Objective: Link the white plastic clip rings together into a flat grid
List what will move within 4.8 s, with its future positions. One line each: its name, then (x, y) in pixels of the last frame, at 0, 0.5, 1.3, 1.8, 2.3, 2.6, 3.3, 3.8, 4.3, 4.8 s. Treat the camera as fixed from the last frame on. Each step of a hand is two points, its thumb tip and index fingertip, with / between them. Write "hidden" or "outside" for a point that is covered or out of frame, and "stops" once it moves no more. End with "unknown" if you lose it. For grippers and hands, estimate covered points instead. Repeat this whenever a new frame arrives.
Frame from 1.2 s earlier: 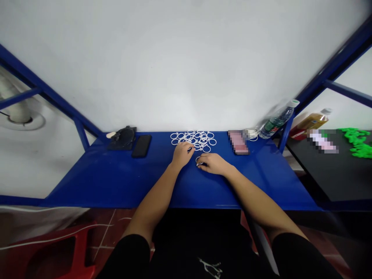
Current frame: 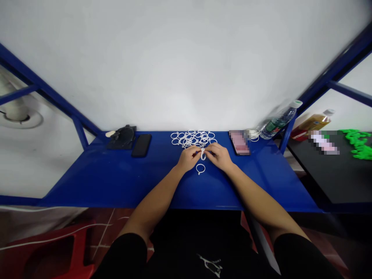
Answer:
white plastic clip ring: (201, 168) (201, 168) (201, 168) (201, 169) (201, 176) stops
white plastic clip ring: (203, 154) (204, 154) (205, 155) (207, 167) (210, 174) stops
white plastic clip ring: hidden hidden (213, 142) (213, 142) (213, 147) (207, 150) (206, 153) (202, 166) stops
left hand: (202, 151)/(204, 151) (202, 152)/(204, 152) (202, 152)/(205, 152) (207, 161)/(208, 158) (210, 165)/(212, 164) (204, 155)/(206, 152) (202, 150)/(202, 152) (197, 150)/(199, 143) (197, 150)/(201, 145) (204, 150)/(204, 149)
right hand: (205, 151)/(203, 151) (205, 153)/(202, 152) (206, 153)/(207, 155) (212, 146)/(210, 143) (213, 149)/(212, 146) (208, 150)/(206, 150) (206, 151)/(205, 152) (202, 164)/(200, 165) (206, 152)/(204, 150) (206, 149)/(203, 149)

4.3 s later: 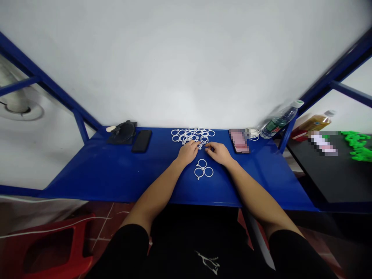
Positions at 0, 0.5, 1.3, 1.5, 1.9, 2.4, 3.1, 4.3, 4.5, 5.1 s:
white plastic clip ring: (200, 145) (205, 146) (202, 154) (198, 163) (199, 165) (199, 165) hidden hidden hidden hidden
white plastic clip ring: hidden hidden hidden hidden (202, 146) (202, 152) (205, 164) (204, 169) (204, 169) hidden
white plastic clip ring: hidden hidden hidden hidden hidden (204, 140) (204, 141) (204, 147) (203, 150) (202, 161)
left hand: (197, 147)/(201, 142) (204, 147)/(204, 146) (197, 150)/(200, 147) (198, 149)/(200, 149) (202, 147)/(202, 146) (204, 149)/(202, 150) (211, 164)/(210, 166) (203, 146)/(204, 147) (203, 147)/(204, 148) (209, 161)/(208, 161)
right hand: (206, 149)/(204, 147) (206, 146)/(203, 146) (203, 156)/(202, 157) (196, 164)/(196, 163) (205, 147)/(202, 147) (205, 149)/(204, 151) (207, 148)/(201, 144) (205, 147)/(203, 146) (204, 147)/(204, 149) (209, 148)/(203, 143)

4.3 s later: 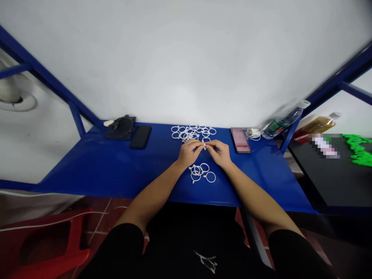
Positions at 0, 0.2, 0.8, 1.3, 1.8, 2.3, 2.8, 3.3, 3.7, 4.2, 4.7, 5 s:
white plastic clip ring: (205, 146) (204, 149) (203, 159) (202, 159) (202, 159) hidden hidden hidden hidden hidden hidden hidden
white plastic clip ring: (206, 140) (206, 140) (206, 142) (205, 147) (207, 151) (211, 156) (214, 157) (213, 165) stops
white plastic clip ring: hidden hidden hidden hidden (206, 135) (206, 134) (209, 142) (208, 142) (206, 147) (205, 154) hidden hidden
white plastic clip ring: hidden hidden hidden hidden hidden hidden hidden hidden hidden (206, 134) (208, 141) (204, 145)
left hand: (204, 145)/(205, 145) (204, 146)/(204, 147) (209, 160)/(208, 160) (203, 146)/(203, 147) (205, 148)/(203, 150) (211, 160)/(210, 155) (213, 167)/(215, 160) (208, 151)/(210, 148) (203, 146)/(204, 148) (206, 151)/(208, 144) (207, 155)/(209, 152) (202, 148)/(202, 144)
right hand: (206, 145)/(204, 145) (205, 146)/(205, 148) (209, 146)/(203, 142) (205, 146)/(202, 144) (205, 147)/(206, 149) (210, 143)/(203, 139) (215, 145)/(208, 142) (209, 143)/(206, 140) (206, 146)/(202, 146) (211, 142)/(206, 137) (208, 146)/(203, 143) (204, 144)/(202, 144)

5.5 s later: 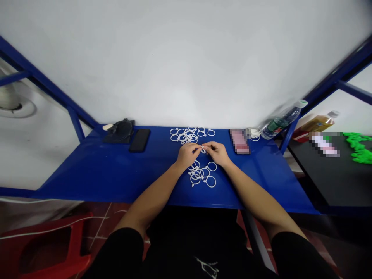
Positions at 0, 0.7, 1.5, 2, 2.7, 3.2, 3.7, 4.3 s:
white plastic clip ring: (203, 150) (207, 154) (206, 166) stops
white plastic clip ring: (211, 133) (211, 133) (212, 139) (204, 138) (204, 146) (203, 149) (204, 156) (199, 163)
left hand: (202, 147)/(203, 148) (200, 146)/(202, 146) (211, 162)/(207, 163) (205, 150)/(204, 150) (204, 149)/(202, 148) (201, 147)/(201, 149) (205, 151)/(205, 152) (202, 151)/(202, 151)
right hand: (203, 147)/(202, 147) (204, 152)/(203, 152) (209, 143)/(209, 138) (203, 138)/(201, 134) (207, 143)/(206, 142) (203, 148)/(201, 149) (208, 140)/(205, 137) (207, 144)/(204, 139)

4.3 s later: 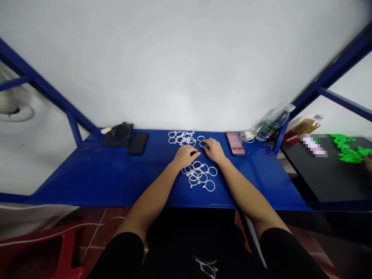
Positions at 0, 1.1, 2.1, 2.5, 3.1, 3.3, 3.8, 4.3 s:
white plastic clip ring: (203, 144) (199, 150) (204, 164) (204, 164) (204, 164) (204, 164) hidden hidden
white plastic clip ring: (201, 139) (200, 139) (197, 146) (200, 147) (199, 147) (197, 147) (202, 159) (202, 159)
white plastic clip ring: hidden hidden hidden hidden hidden hidden (184, 146) (198, 150)
left hand: (200, 153)/(199, 153) (198, 149)/(199, 149) (198, 150)/(199, 142) (200, 150)/(202, 146) (200, 150)/(202, 147) (195, 146)/(196, 141) (180, 144)/(182, 141) (197, 149)/(200, 146)
right hand: (204, 146)/(201, 142) (199, 149)/(198, 150) (202, 148)/(199, 144) (201, 147)/(199, 146) (200, 147)/(200, 148) (202, 146)/(202, 146) (200, 149)/(202, 152) (199, 149)/(198, 148)

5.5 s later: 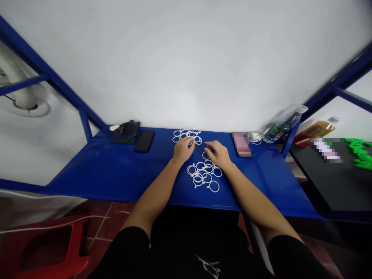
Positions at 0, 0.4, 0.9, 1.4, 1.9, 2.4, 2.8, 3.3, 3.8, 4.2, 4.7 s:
white plastic clip ring: (196, 141) (204, 146) (206, 146) (206, 154) hidden hidden hidden hidden hidden hidden hidden
white plastic clip ring: hidden hidden hidden (191, 143) (200, 143) (204, 149) (201, 147) (202, 160) (201, 160) (201, 160) hidden
white plastic clip ring: hidden hidden hidden hidden hidden hidden hidden (189, 141) (204, 142) (206, 143) (205, 147)
left hand: (193, 142)/(195, 140) (202, 147)/(204, 146) (202, 148)/(204, 144) (192, 146)/(194, 142) (197, 146)/(201, 140) (203, 148)/(205, 149) (194, 141)/(195, 141) (188, 143)/(190, 143) (200, 145)/(201, 142) (204, 147)/(205, 146) (202, 148)/(205, 150)
right hand: (205, 149)/(203, 144) (205, 149)/(201, 147) (208, 146)/(205, 144) (208, 146)/(207, 144) (206, 147)/(203, 144) (205, 150)/(204, 150) (207, 148)/(204, 147) (200, 156)/(198, 154) (204, 149)/(202, 145) (205, 148)/(204, 144) (205, 149)/(204, 150)

